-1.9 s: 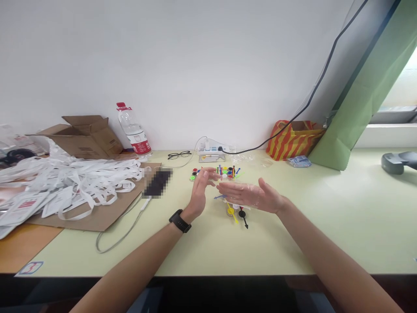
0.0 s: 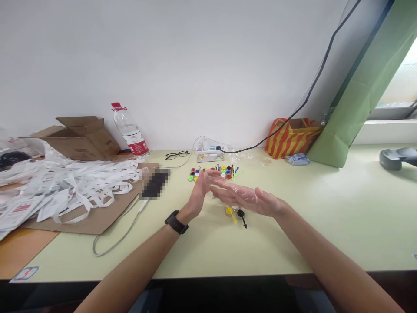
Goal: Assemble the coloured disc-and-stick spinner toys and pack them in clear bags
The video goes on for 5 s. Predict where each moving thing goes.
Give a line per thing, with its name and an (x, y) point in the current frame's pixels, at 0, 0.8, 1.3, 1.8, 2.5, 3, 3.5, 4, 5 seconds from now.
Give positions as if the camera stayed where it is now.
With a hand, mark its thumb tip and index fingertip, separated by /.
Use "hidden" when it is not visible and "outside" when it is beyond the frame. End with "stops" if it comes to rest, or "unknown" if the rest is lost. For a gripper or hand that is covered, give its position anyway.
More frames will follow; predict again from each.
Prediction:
clear plastic bag: (231, 193) (214, 165) (211, 158) (204, 147) (206, 154) (210, 155) (212, 156) (214, 160) (208, 161)
green spinner toy: hidden (227, 192) (227, 192) (228, 187) (233, 184) (258, 120) (236, 138) (228, 154) (207, 168)
left hand: (200, 169)/(222, 174) (214, 180)/(228, 162) (209, 171)/(221, 156) (206, 156)/(212, 148) (209, 173)/(218, 151) (217, 169)/(224, 153) (216, 170)/(230, 160) (218, 170)/(227, 166) (218, 161)/(223, 156)
right hand: (256, 187)/(216, 183) (246, 200)/(214, 172) (235, 156)/(226, 149) (235, 190)/(225, 193) (241, 187)/(236, 186) (260, 122)/(262, 123) (241, 137)/(240, 140) (240, 150)/(233, 151) (235, 192)/(235, 192)

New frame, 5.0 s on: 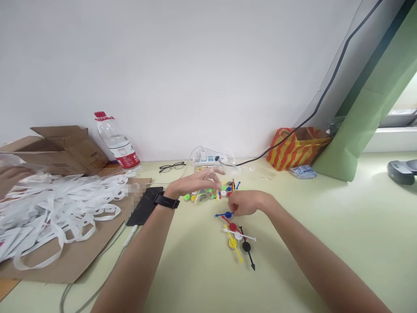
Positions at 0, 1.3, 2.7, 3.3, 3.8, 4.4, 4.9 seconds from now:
clear plastic bag: (208, 183) (217, 190) (216, 199) (214, 197) (221, 197) stops
green spinner toy: (207, 193) (214, 192) (212, 197) (211, 196) (217, 207) (218, 210) (221, 212)
blue spinner toy: (228, 215) (237, 184) (207, 196) (202, 196) (214, 203) (216, 206) (218, 207)
red spinner toy: (233, 227) (233, 227) (233, 227) (235, 207) (243, 154) (237, 162) (237, 178)
left hand: (221, 186)/(226, 177) (224, 209)/(235, 187) (218, 204)/(218, 192) (216, 201)/(214, 189) (225, 214)/(224, 193) (228, 220)/(230, 200) (229, 219)/(231, 203)
right hand: (239, 218)/(239, 217) (247, 176)/(245, 177) (239, 197)/(238, 198) (232, 209)/(233, 209) (248, 156)/(244, 153) (240, 161)/(234, 161) (239, 169)/(231, 166)

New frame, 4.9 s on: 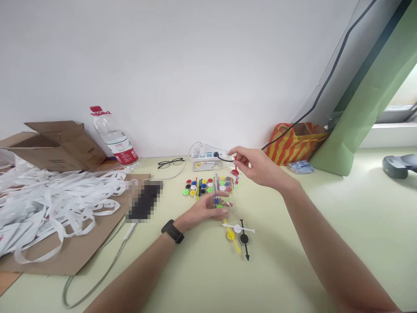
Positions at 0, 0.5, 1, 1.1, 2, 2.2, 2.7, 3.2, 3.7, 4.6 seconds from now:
green spinner toy: (219, 205) (219, 205) (220, 204) (220, 204) (214, 195) (213, 194) (216, 200) (219, 204) (220, 205) (215, 199)
blue spinner toy: (216, 200) (218, 200) (219, 200) (218, 199) (214, 191) (213, 192) (214, 197) (217, 200) (217, 200) (209, 195)
red spinner toy: (235, 172) (236, 179) (236, 172) (237, 174) (223, 197) (221, 198) (223, 199) (227, 203) (228, 204) (220, 197)
black spinner toy: (244, 238) (244, 238) (244, 238) (244, 238) (244, 238) (244, 238) (240, 221) (235, 166) (231, 178) (217, 192)
left hand: (227, 212)/(229, 197) (229, 210)/(229, 196) (229, 211)/(230, 194) (229, 210)/(230, 193) (224, 197)/(221, 187) (225, 199)/(220, 188) (228, 206)/(226, 193) (231, 207)/(230, 196) (233, 209)/(230, 198) (226, 201)/(220, 190)
right hand: (237, 163)/(230, 160) (240, 169)/(237, 172) (241, 162)/(239, 162) (241, 163)/(238, 165) (249, 222)/(245, 218) (243, 235)/(243, 226) (245, 212)/(244, 215) (245, 155)/(246, 159) (232, 170)/(232, 177) (236, 237)/(242, 229)

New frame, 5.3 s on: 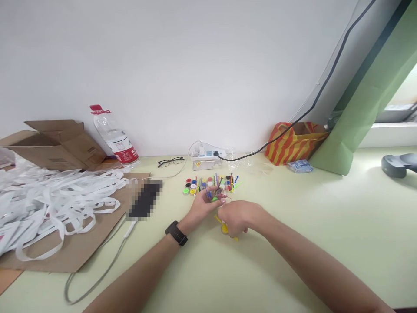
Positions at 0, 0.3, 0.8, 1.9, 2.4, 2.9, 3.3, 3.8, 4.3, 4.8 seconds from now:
clear plastic bag: (216, 190) (215, 191) (220, 193) (215, 193) (217, 193) (218, 198) (221, 195) (220, 196) (220, 197) (221, 199)
blue spinner toy: (210, 195) (209, 196) (213, 198) hidden (210, 201) (212, 203) (213, 203) (213, 203) (214, 203) (217, 208)
yellow spinner toy: (225, 228) (231, 229) (236, 216) (216, 195) (217, 200) (220, 205) (220, 204) (220, 204) (221, 205) (215, 207)
white spinner toy: (227, 219) (227, 219) (227, 219) (227, 219) (209, 244) (213, 185) (221, 181) (222, 184) (224, 185) (226, 201)
left hand: (226, 201)/(221, 189) (226, 201)/(221, 190) (232, 207)/(229, 197) (229, 204)/(226, 197) (230, 208)/(226, 197) (229, 208)/(227, 198) (232, 211)/(231, 204) (232, 208)/(230, 204) (231, 209)/(230, 200) (234, 211)/(233, 204)
right hand: (236, 234)/(239, 235) (242, 226)/(242, 228) (244, 214)/(243, 216) (227, 187)/(229, 195) (236, 260)/(226, 265) (214, 191)/(202, 194) (226, 174)/(221, 181) (231, 176)/(229, 182) (237, 179)/(233, 178) (235, 156)/(245, 163)

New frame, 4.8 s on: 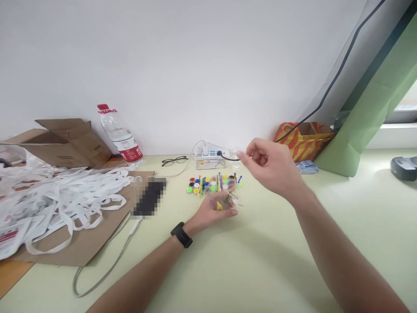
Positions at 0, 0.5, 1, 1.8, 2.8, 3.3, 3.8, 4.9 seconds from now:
clear plastic bag: (225, 198) (231, 208) (232, 216) (241, 211) (242, 217) (234, 220) stops
green spinner toy: hidden (228, 217) (228, 227) (236, 221) (239, 231) (230, 233) (230, 239) (230, 236)
blue spinner toy: (221, 207) (224, 213) (226, 219) hidden (235, 222) (227, 223) (226, 228) (227, 226)
red spinner toy: hidden (240, 214) (238, 228) (246, 222) (249, 230) (240, 232) (240, 237) (242, 235)
black spinner toy: hidden hidden (236, 219) (244, 216) (246, 221) (237, 224) stops
yellow spinner toy: (220, 206) (227, 208) (229, 213) (238, 211) (239, 215) (231, 216) (228, 221) (230, 219)
left hand: (239, 211)/(237, 203) (235, 197)/(238, 194) (231, 197)/(233, 198) (235, 210)/(233, 206) (236, 206)/(236, 201) (231, 200)/(229, 195) (228, 197)/(228, 194) (229, 195)/(231, 193)
right hand: (241, 155)/(251, 162) (236, 197)/(230, 192) (241, 194)/(240, 201) (249, 186)/(245, 187) (246, 189)/(242, 186) (241, 197)/(239, 190) (242, 197)/(238, 194) (250, 199)/(240, 200)

